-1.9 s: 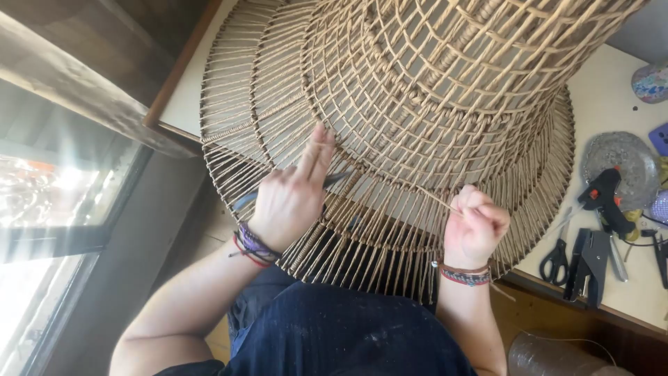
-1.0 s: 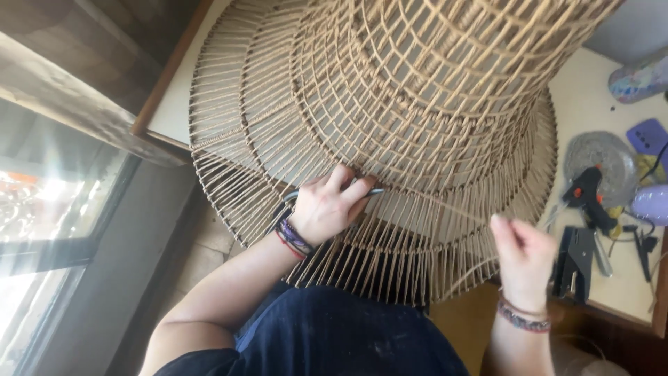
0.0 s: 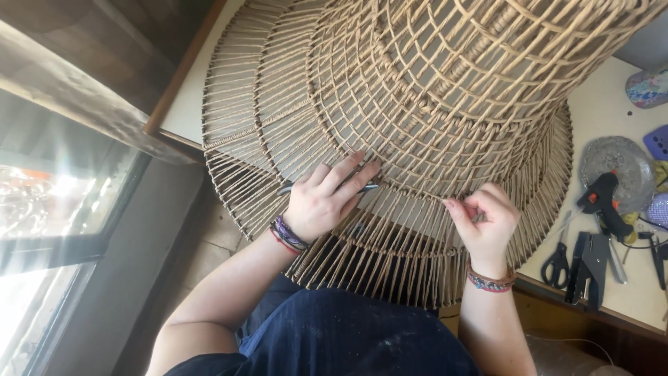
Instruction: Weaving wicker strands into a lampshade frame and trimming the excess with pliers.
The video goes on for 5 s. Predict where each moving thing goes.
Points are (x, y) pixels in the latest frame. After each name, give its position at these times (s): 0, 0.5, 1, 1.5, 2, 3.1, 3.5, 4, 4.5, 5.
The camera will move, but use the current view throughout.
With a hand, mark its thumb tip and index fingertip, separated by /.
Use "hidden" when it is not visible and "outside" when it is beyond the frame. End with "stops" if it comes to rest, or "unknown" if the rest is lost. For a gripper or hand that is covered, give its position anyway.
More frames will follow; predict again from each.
yellow and black needle-nose pliers: (329, 189) (329, 186) (316, 204) (309, 188) (279, 171) (333, 250) (335, 236) (317, 215) (348, 221) (402, 219)
loose wicker strand: (420, 194) (425, 195) (426, 191) (430, 187) (444, 212) (374, 241) (379, 223) (389, 212) (376, 204) (358, 278)
left hand: (356, 186)/(377, 165) (352, 181)/(376, 162) (353, 185)/(373, 167) (347, 183)/(318, 131) (315, 157)/(305, 133) (368, 250)/(366, 239) (367, 231)/(368, 222) (351, 189)/(352, 187) (339, 158)/(351, 160) (326, 159)/(339, 168)
right hand: (445, 197)/(465, 215) (454, 197)/(483, 224) (464, 190)/(483, 221) (468, 208)/(481, 213) (498, 243)/(489, 251) (379, 243)/(382, 238) (387, 228)/(387, 225) (394, 237)/(392, 241) (363, 246)/(349, 216) (394, 252)/(397, 211)

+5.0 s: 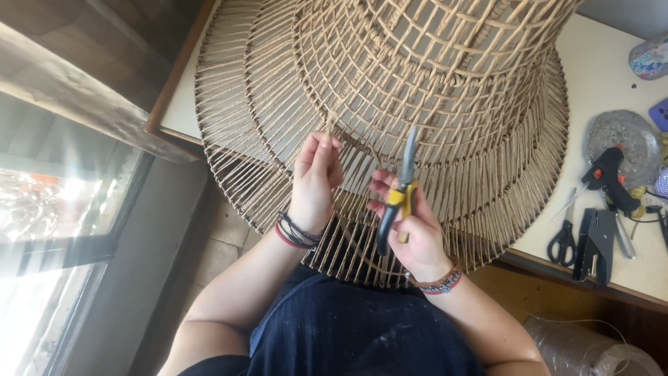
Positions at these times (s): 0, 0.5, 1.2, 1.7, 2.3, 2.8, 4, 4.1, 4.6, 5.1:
yellow and black needle-nose pliers: (401, 194) (412, 217) (407, 191) (413, 188) (462, 225) (426, 195) (488, 218) (487, 231) (457, 201) (459, 194)
loose wicker strand: (360, 254) (361, 255) (349, 230) (357, 234) (384, 243) (383, 234) (382, 237) (387, 241) (387, 234) (380, 228)
left hand: (322, 139)/(335, 146) (365, 157)/(359, 157) (365, 142)/(361, 143) (368, 145)/(363, 145) (413, 180)/(412, 162) (391, 153)/(386, 160) (407, 168)/(388, 111) (408, 167)/(398, 119) (419, 159)/(406, 163) (421, 155)/(413, 160)
right hand: (394, 227)/(395, 187) (413, 259)/(388, 230) (421, 218)/(392, 208) (432, 214)/(408, 212) (473, 250)/(471, 221) (445, 223)/(413, 207) (507, 225)/(506, 214) (502, 247)/(498, 223) (471, 231)/(442, 218) (483, 221)/(449, 203)

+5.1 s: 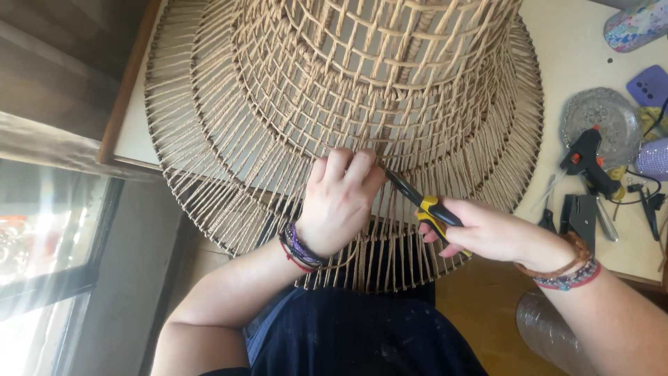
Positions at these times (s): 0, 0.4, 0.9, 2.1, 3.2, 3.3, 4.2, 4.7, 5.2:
yellow and black needle-nose pliers: (426, 207) (429, 202) (456, 210) (414, 227) (446, 235) (443, 233) (441, 205) (442, 204) (436, 210)
loose wicker strand: (344, 254) (346, 258) (345, 259) (223, 197) (217, 183) (217, 187) (214, 188) (216, 182) (219, 182)
left hand: (378, 176)/(370, 181) (393, 183)/(383, 156) (371, 177)/(362, 136) (365, 196)/(359, 190) (387, 206)/(383, 181) (395, 208)/(391, 187) (369, 184)/(386, 182) (371, 184)/(379, 188) (364, 189)/(376, 193)
right hand: (451, 236)/(418, 216) (437, 221)/(432, 212) (468, 213)/(468, 198) (421, 255)/(408, 229) (461, 252)/(459, 232) (453, 250)/(448, 234) (473, 223)/(450, 234) (469, 223)/(450, 234) (457, 229)/(435, 234)

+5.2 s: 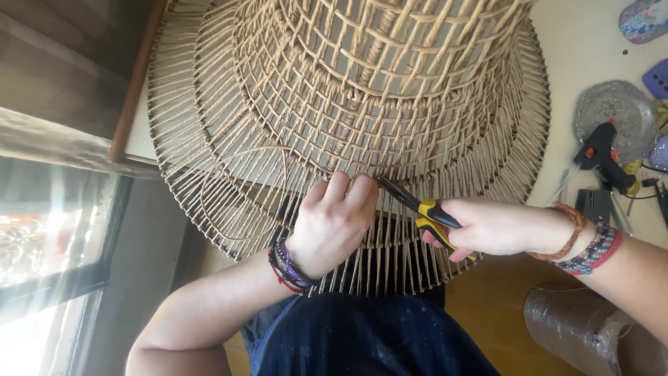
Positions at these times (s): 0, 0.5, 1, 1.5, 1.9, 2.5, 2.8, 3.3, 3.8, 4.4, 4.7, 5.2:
yellow and black needle-nose pliers: (426, 213) (426, 213) (429, 209) (433, 205) (442, 208) (517, 210) (488, 229) (304, 228) (296, 202) (305, 205) (304, 203) (237, 196)
loose wicker strand: (204, 190) (202, 192) (201, 192) (203, 193) (210, 180) (211, 181) (208, 186) (208, 186) (213, 183) (228, 171) (398, 185) (342, 179)
left hand: (349, 194)/(362, 199) (368, 189)/(370, 182) (369, 184)/(367, 181) (364, 199)/(342, 183) (340, 197)/(339, 187) (327, 206)/(333, 206) (401, 257)/(413, 222) (329, 218)/(321, 207) (316, 199)/(321, 178) (319, 196)/(323, 176) (319, 195)/(320, 172) (250, 159)/(246, 146)
right hand: (447, 233)/(426, 238) (447, 232)/(426, 241) (453, 227)/(433, 236) (463, 209)/(440, 188) (463, 210)/(458, 198) (526, 223)/(524, 200) (488, 227)/(499, 219) (395, 196)/(403, 195) (429, 198)/(431, 207) (383, 185)/(386, 194) (473, 207)/(475, 230) (392, 190)/(402, 194)

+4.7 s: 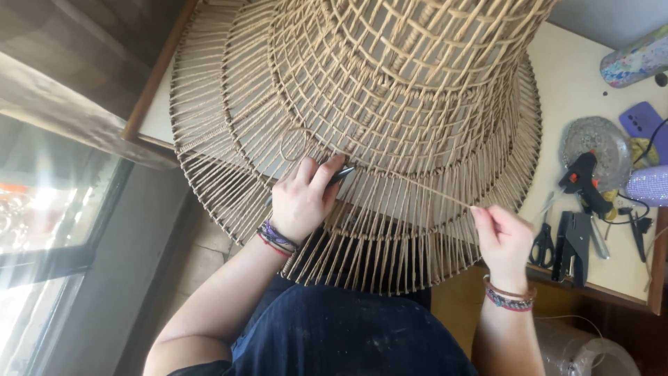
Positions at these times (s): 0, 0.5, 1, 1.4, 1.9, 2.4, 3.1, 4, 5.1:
yellow and black needle-nose pliers: (322, 186) (262, 169) (256, 183) (315, 201) (318, 185) (303, 189) (316, 191) (328, 198) (253, 158)
loose wicker strand: (407, 182) (362, 164) (372, 168) (410, 181) (405, 178) (414, 180) (418, 178) (423, 184) (414, 202)
left hand: (336, 182)/(341, 158) (281, 135)/(276, 125) (270, 172)/(293, 122) (340, 196)/(353, 170) (337, 178)/(353, 166) (320, 175)/(333, 155) (335, 182)/(361, 160) (340, 186)/(381, 164) (277, 144)/(274, 120)
right hand: (476, 206)/(476, 228) (406, 180)/(414, 186) (413, 179)/(427, 209) (439, 188)/(449, 207) (425, 190)/(434, 212) (449, 178)/(463, 189) (448, 176)/(474, 201) (445, 189)/(471, 208) (474, 232)/(470, 223)

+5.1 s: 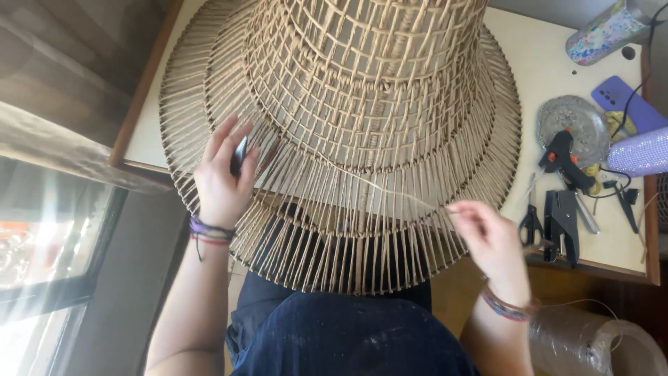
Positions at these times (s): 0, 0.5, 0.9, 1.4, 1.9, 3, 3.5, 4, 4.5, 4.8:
yellow and black needle-nose pliers: (236, 167) (336, 231) (436, 240) (482, 224) (488, 227) (519, 289) (525, 288) (512, 277) (457, 240) (454, 231)
loose wicker strand: (397, 194) (397, 235) (475, 244) (531, 222) (532, 226) (426, 249) (429, 246) (420, 239) (399, 212) (398, 212)
black-handled scissors: (530, 215) (530, 215) (530, 215) (530, 215) (527, 229) (534, 318) (539, 319) (537, 279) (534, 215) (534, 215)
left hand: (258, 151)/(252, 128) (367, 236)/(353, 239) (461, 250)/(464, 235) (511, 226)/(503, 224) (516, 228)/(515, 240) (546, 305)/(525, 305) (550, 306)/(533, 311) (541, 285)/(521, 291) (488, 247)/(486, 250) (488, 231)/(487, 237)
right hand: (456, 217)/(452, 208) (447, 234)/(448, 232) (486, 250)/(490, 251) (560, 223)/(563, 219) (523, 249)/(538, 241) (509, 329)/(510, 322) (519, 329)/(507, 311) (512, 293)/(530, 285) (558, 200)/(557, 199) (556, 176)/(556, 182)

